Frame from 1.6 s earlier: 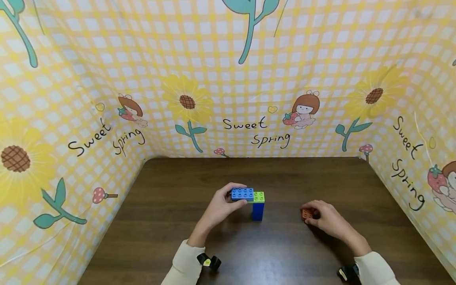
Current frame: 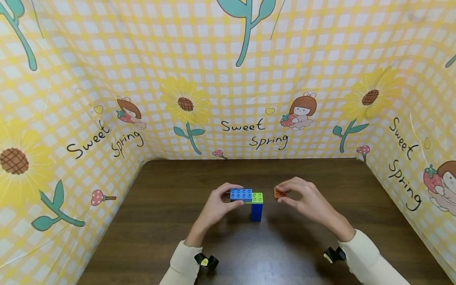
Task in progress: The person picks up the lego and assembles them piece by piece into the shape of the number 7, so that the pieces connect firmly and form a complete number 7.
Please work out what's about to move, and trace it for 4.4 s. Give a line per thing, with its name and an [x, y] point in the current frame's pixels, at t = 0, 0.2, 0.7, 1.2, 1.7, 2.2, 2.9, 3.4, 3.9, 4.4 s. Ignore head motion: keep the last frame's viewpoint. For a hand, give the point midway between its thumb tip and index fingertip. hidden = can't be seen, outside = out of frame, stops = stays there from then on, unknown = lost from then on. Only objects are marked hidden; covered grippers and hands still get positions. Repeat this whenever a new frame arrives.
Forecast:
blue and green lego assembly: [252, 202] [253, 201] [254, 199] [254, 200] [254, 200] [254, 200] [255, 200] [254, 193] [254, 188] [255, 189]
small orange lego brick: [279, 192] [273, 189] [261, 189] [259, 191] [259, 191] [260, 191] [260, 191] [256, 183] [255, 178] [256, 179]
left hand: [236, 194] [237, 193] [238, 191] [238, 192] [238, 192] [236, 192] [236, 192] [229, 183] [230, 177] [232, 178]
right hand: [269, 195] [263, 193] [251, 191] [249, 193] [250, 194] [250, 194] [252, 205] [251, 202] [250, 199] [251, 198]

